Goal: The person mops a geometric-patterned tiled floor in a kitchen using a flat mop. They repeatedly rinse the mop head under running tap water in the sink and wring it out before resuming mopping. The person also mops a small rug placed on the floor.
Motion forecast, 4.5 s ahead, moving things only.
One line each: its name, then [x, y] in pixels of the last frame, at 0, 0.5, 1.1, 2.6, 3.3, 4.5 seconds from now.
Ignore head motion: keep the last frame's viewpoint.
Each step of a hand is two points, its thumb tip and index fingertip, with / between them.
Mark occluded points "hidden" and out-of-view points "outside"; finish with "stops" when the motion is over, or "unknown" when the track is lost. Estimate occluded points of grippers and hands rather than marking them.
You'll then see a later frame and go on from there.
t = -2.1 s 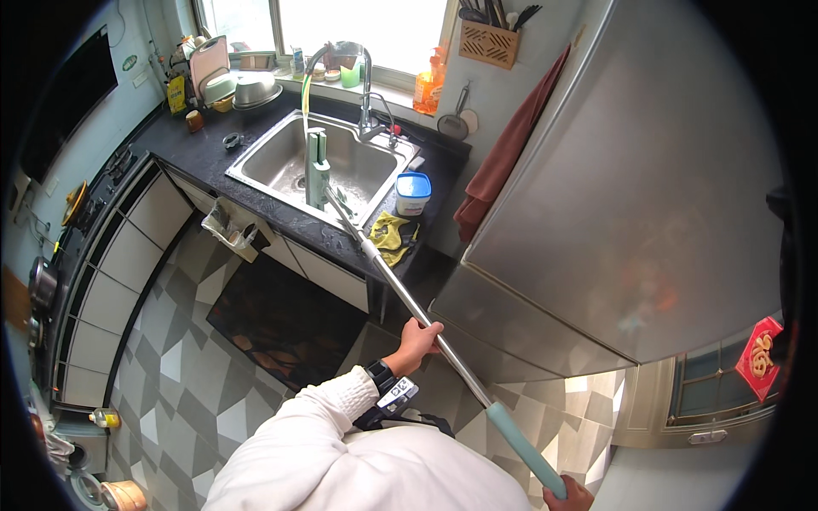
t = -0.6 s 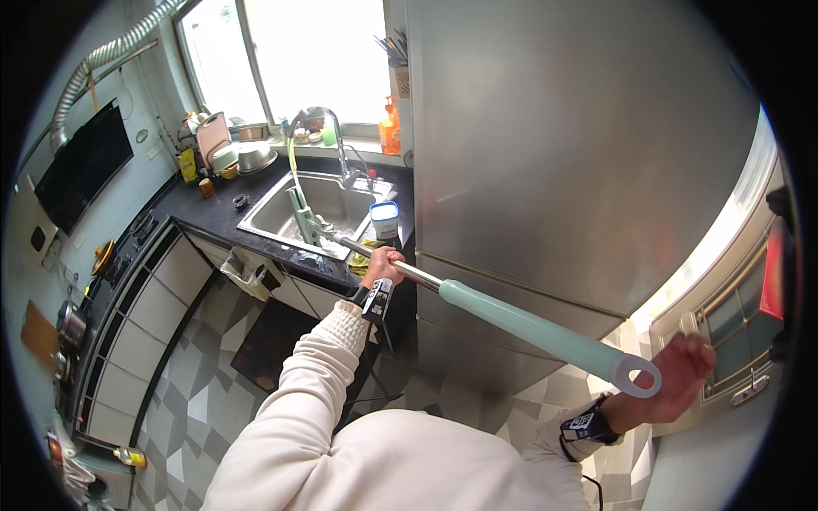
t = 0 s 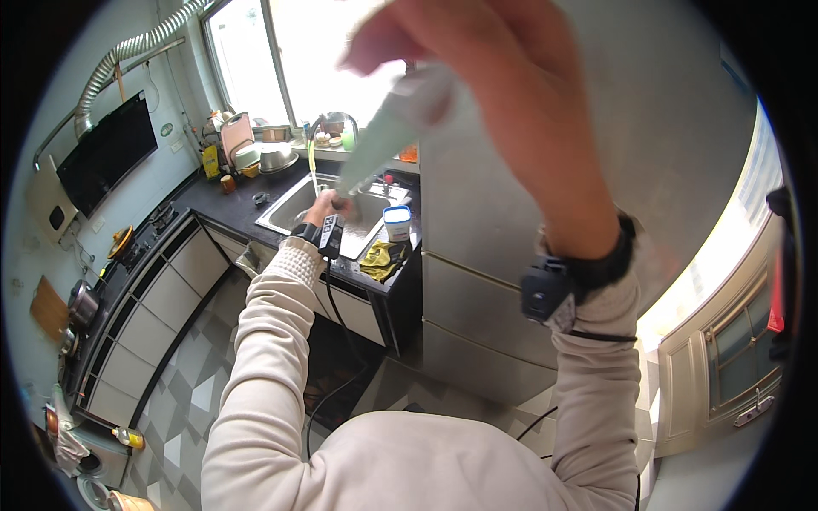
mint-green mop with metal pole: [348, 181] [243, 245] [256, 297] [261, 310] [271, 324] [270, 331]
left hand: [336, 192]/[336, 193] [255, 232]/[252, 237] [231, 279]/[248, 272] [209, 392]/[195, 397] [253, 489]/[253, 498] [250, 496]/[239, 497]
right hand: outside/[375, 1] [306, 169]/[303, 177] [320, 237]/[326, 238] [304, 237]/[310, 245] [315, 223]/[320, 231] [312, 232]/[321, 235]

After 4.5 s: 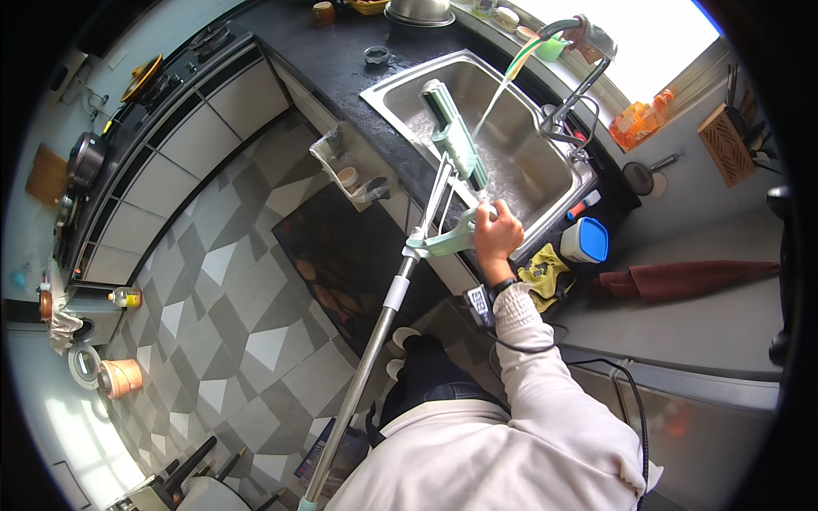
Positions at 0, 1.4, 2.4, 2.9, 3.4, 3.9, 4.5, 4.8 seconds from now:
mint-green mop with metal pole: [367, 362] [371, 367] [371, 353] [372, 354] [384, 370] [382, 357] [387, 367] [376, 363]
left hand: outside/[288, 510] outside outside outside outside [320, 510]/[308, 505] outside/[320, 510] outside
right hand: [481, 202]/[488, 207] [484, 177]/[481, 186] [479, 169]/[484, 180] [470, 168]/[474, 177] [457, 170]/[462, 188] [480, 159]/[482, 173] [490, 177]/[488, 186] [485, 180]/[481, 186]

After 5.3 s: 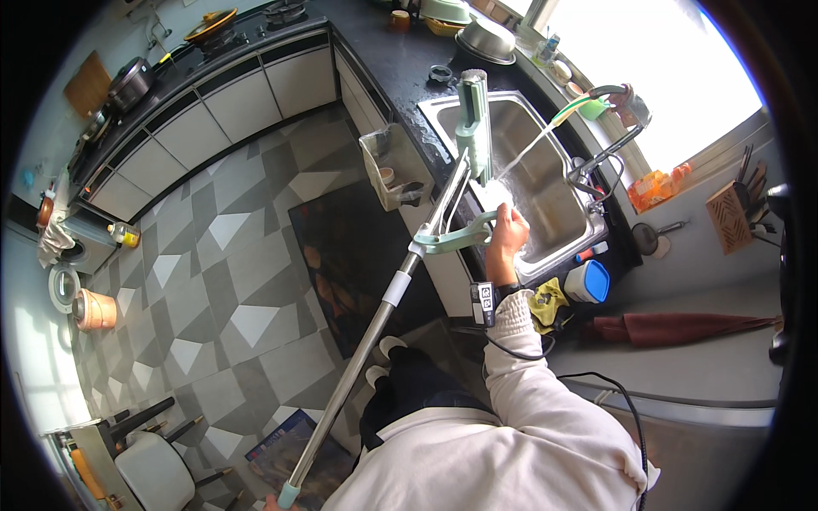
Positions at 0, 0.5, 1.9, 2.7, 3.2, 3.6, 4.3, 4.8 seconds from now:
mint-green mop with metal pole: [363, 351] [359, 357] [377, 420] outside outside outside outside outside
left hand: [290, 506]/[281, 507] [283, 501]/[277, 502] outside outside outside outside outside outside
right hand: [503, 204]/[498, 212] [505, 202]/[499, 215] [468, 209]/[448, 221] [352, 439]/[361, 453] [329, 502]/[334, 499] [328, 508]/[332, 505] outside outside

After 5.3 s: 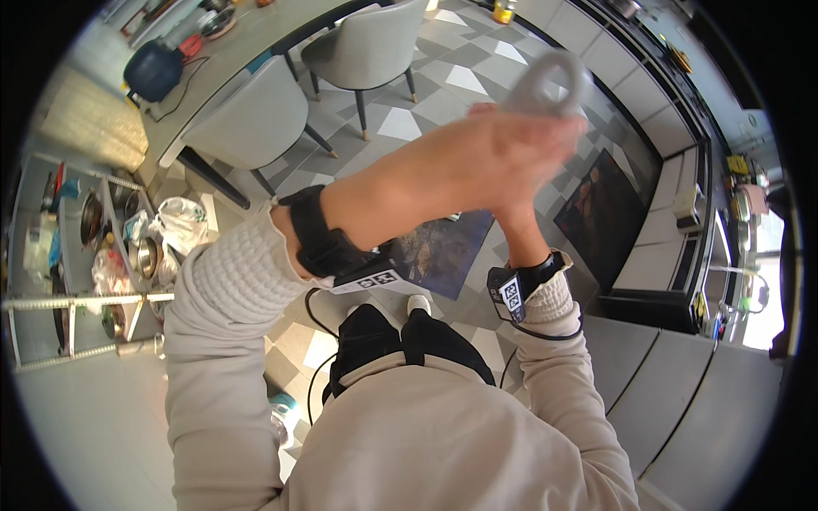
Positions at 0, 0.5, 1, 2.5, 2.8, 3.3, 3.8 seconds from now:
mint-green mop with metal pole: [501, 121] [422, 202] [419, 289] [361, 323] [373, 316] [385, 297] [424, 244]
left hand: [510, 151]/[518, 144] [301, 284]/[303, 281] [422, 288]/[423, 307] [362, 342]/[354, 339] [373, 334]/[367, 331] [387, 308]/[381, 306] [426, 242]/[419, 235]
right hand: [467, 142]/[482, 119] [478, 241]/[492, 240] [366, 443]/[424, 422] [255, 453]/[265, 458] [266, 438]/[272, 441] [290, 409]/[295, 409] [308, 339]/[314, 344]

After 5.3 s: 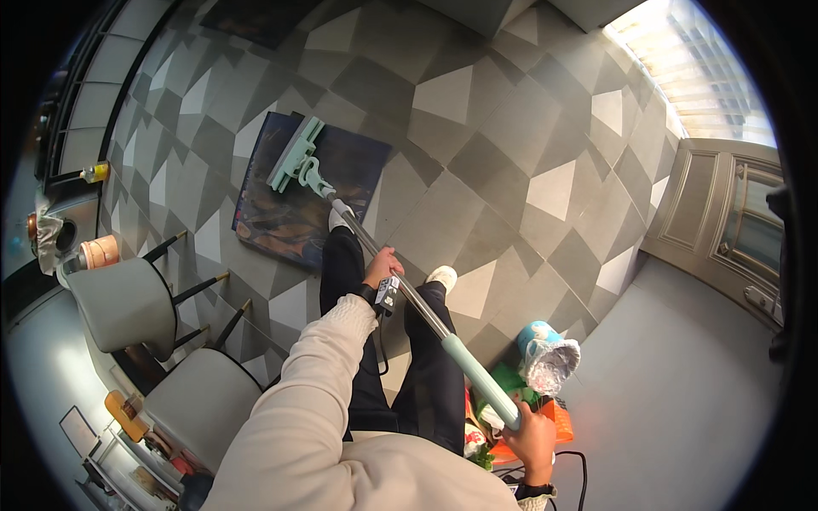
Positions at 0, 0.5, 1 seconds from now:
mint-green mop with metal pole: [387, 266] [437, 301] [398, 276]
left hand: [392, 246]/[382, 259] [454, 306]/[454, 316] [412, 270]/[403, 283]
right hand: [507, 429]/[515, 417] [539, 474]/[544, 460] [532, 449]/[541, 428]

